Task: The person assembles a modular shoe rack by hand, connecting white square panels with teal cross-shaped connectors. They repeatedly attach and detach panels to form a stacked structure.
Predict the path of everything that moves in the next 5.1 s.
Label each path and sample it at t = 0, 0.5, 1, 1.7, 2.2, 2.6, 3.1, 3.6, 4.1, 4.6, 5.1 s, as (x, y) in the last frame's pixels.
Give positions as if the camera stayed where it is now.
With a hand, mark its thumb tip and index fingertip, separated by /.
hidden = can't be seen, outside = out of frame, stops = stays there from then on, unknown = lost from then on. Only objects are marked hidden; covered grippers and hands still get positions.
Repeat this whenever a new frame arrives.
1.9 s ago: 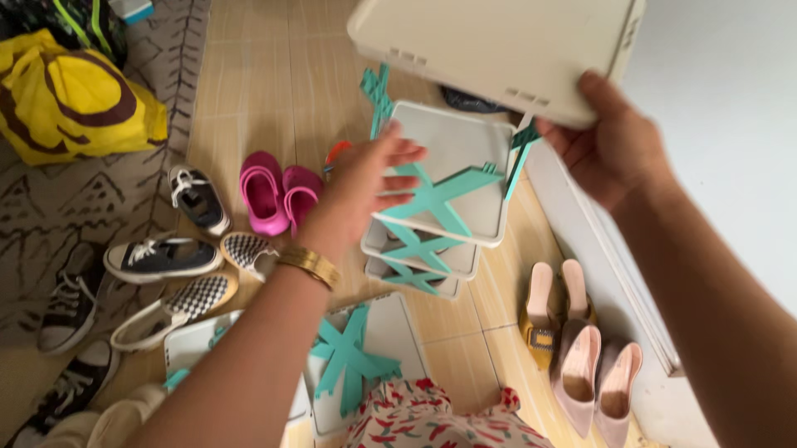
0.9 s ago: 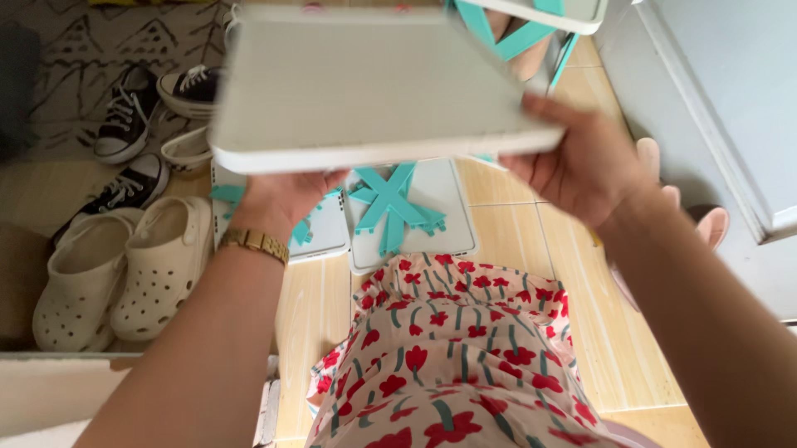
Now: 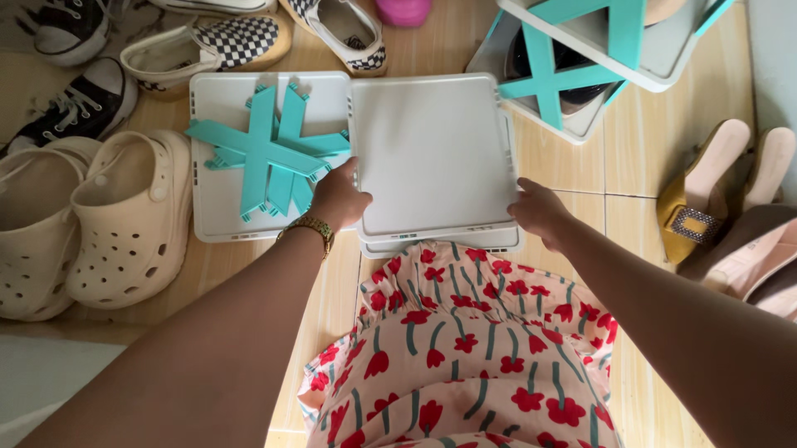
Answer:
white square panel: (433, 154) (426, 239) stops
teal cross-shaped connector: outside outside outside (689, 21) (767, 82) (758, 95) (788, 102) outside outside outside outside
white and teal shoe rack: (592, 56) (592, 56) (592, 56) (608, 57) (613, 60) (589, 63) (627, 59) (641, 57) (655, 49) (664, 46) (688, 82)
left hand: (368, 199)/(354, 158) (414, 138)/(398, 172) outside outside outside (637, 134)/(645, 106) (618, 159)/(682, 106) (624, 175)/(675, 103) (776, 124)/(742, 118) (778, 111)/(724, 127) (784, 44)/(745, 63)
right hand: (510, 210)/(518, 183) (529, 207)/(532, 189) (686, 93)/(675, 49) outside outside outside outside outside outside outside outside

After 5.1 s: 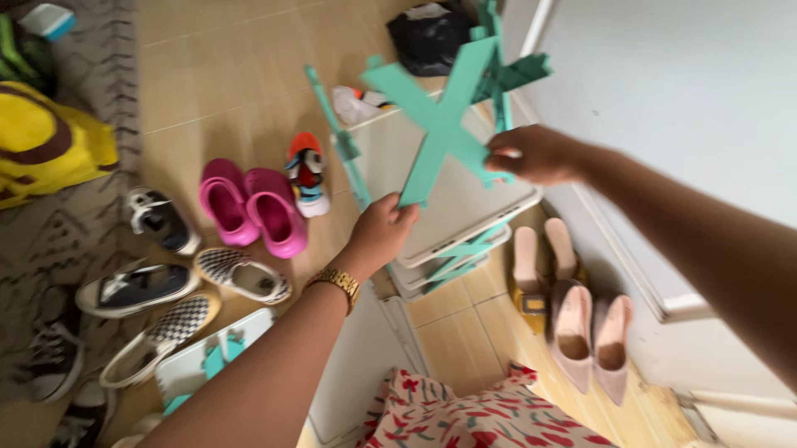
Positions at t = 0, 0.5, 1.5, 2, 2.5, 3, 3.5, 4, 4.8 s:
teal cross-shaped connector: (441, 122) (464, 14) (186, 59) (241, 282) (312, 329) (349, 342) stops
teal cross-shaped connector: (345, 146) (345, 146) (345, 146) (345, 146) (345, 146) (345, 146) (334, 159) (431, 182) (431, 206)
white and teal shoe rack: (442, 199) (442, 199) (442, 199) (442, 199) (442, 199) (442, 199) (442, 178) (432, 179) (430, 177)
left hand: (415, 208)/(415, 213) (375, 98)/(410, 98) (62, 185)/(116, 153) (208, 348)/(206, 334) (267, 398)/(269, 384) (298, 202)/(274, 146) (350, 168)/(346, 152) (467, 185)/(454, 175) (372, 232)/(373, 244)
right hand: (491, 164)/(491, 164) (531, 93)/(497, 99) (306, 126)/(263, 100) (291, 322)/(288, 328) (359, 350)/(355, 340) (382, 280)/(382, 283) (441, 254)/(442, 256) (519, 208)/(522, 199) (406, 213)/(411, 208)

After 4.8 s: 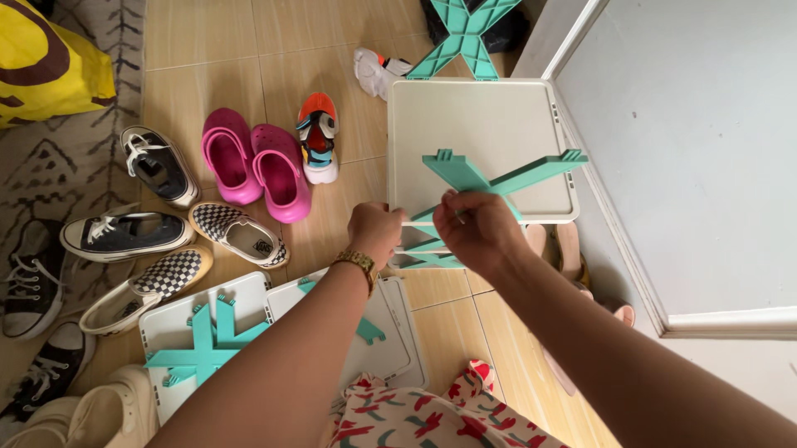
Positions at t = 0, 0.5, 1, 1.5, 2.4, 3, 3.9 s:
teal cross-shaped connector: (479, 193) (498, 189) (494, 185) (483, 126) (288, 280) (345, 323) (345, 323)
white and teal shoe rack: (473, 162) (480, 161) (474, 159) (465, 160) (450, 174) (450, 174) (465, 151)
left hand: (404, 212)/(403, 225) (407, 213)/(409, 219) (405, 220)/(411, 224) (396, 211)/(402, 211) (260, 332)/(257, 312) (276, 334)/(278, 360) (375, 204)/(376, 199)
right hand: (451, 197)/(457, 192) (456, 204)/(458, 199) (505, 213)/(510, 205) (481, 197)/(485, 193) (335, 312)/(338, 319) (369, 280)/(370, 268) (478, 197)/(475, 199)

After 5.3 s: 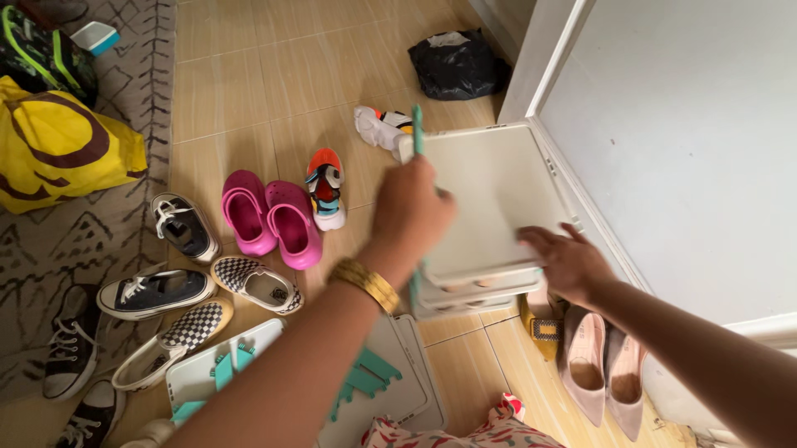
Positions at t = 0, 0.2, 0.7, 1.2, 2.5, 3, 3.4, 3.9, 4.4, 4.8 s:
teal cross-shaped connector: (417, 187) (442, 208) (439, 211) (445, 214) (339, 286) (275, 351) (283, 371) (279, 355) stops
white and teal shoe rack: (486, 212) (502, 220) (492, 214) (490, 212) (497, 214) (497, 214) (497, 214) (500, 194) (510, 229) (509, 241)
left hand: (444, 189)/(430, 185) (472, 183)/(438, 185) (423, 232)/(423, 252) (432, 249)/(430, 254) (293, 340)/(306, 328) (259, 391)/(260, 381) (261, 379)/(270, 385) (276, 402)/(275, 370) (367, 320)/(370, 304) (434, 283)/(422, 243)
right hand: (547, 268)/(519, 233) (535, 284)/(512, 235) (420, 232)/(419, 248) (431, 237)/(436, 254) (356, 306)/(350, 299) (371, 365)/(389, 371) (453, 274)/(447, 274) (533, 192)/(518, 196) (502, 235)/(494, 237) (486, 314)/(478, 310)

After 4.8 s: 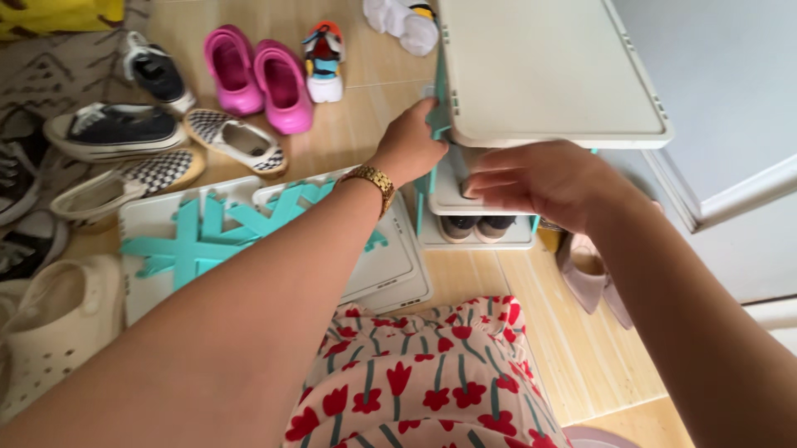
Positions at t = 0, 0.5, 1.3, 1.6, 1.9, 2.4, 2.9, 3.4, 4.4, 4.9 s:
white and teal shoe rack: (529, 106) (530, 113) (524, 104) (523, 131) (528, 118) (525, 113) (524, 116) (539, 114) (521, 149) (491, 109)
left hand: (443, 145)/(435, 104) (448, 136)/(451, 123) (439, 137)/(446, 98) (419, 131)/(411, 125) (440, 129)/(446, 105) (451, 127)/(436, 106) (445, 118)/(436, 87) (455, 113)/(446, 85) (452, 56)/(437, 58) (395, 69)/(391, 73)
right hand: (500, 155)/(490, 159) (470, 153)/(480, 119) (470, 149)/(473, 98) (436, 94)/(481, 50) (423, 124)/(477, 53) (440, 130)/(467, 61) (435, 34)/(457, 33) (426, 34)/(437, 49) (641, 182)/(654, 221) (611, 93)/(612, 99)

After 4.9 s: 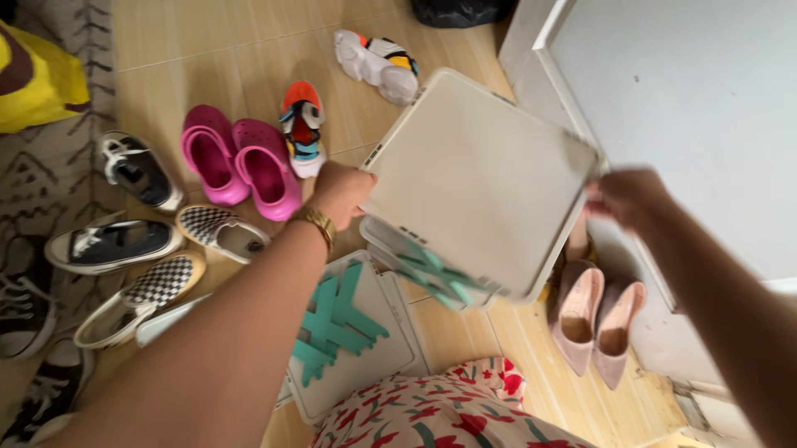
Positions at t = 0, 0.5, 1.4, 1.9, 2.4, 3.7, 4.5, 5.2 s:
white and teal shoe rack: (473, 199) (502, 169) (503, 189) (493, 186) (489, 192) (488, 169) (465, 160) (454, 172)
left hand: (376, 178)/(372, 178) (442, 217)/(439, 222) (417, 243)/(410, 205) (426, 239)/(392, 193) (389, 177)/(399, 189) (413, 205)/(415, 211) (461, 266)/(437, 244) (434, 269)/(426, 265)
right hand: (589, 181)/(590, 181) (470, 238)/(471, 264) (477, 236)/(445, 249) (465, 233)/(440, 242) (472, 243)/(460, 246) (549, 251)/(523, 267) (520, 195)/(497, 201) (490, 216)/(462, 226)

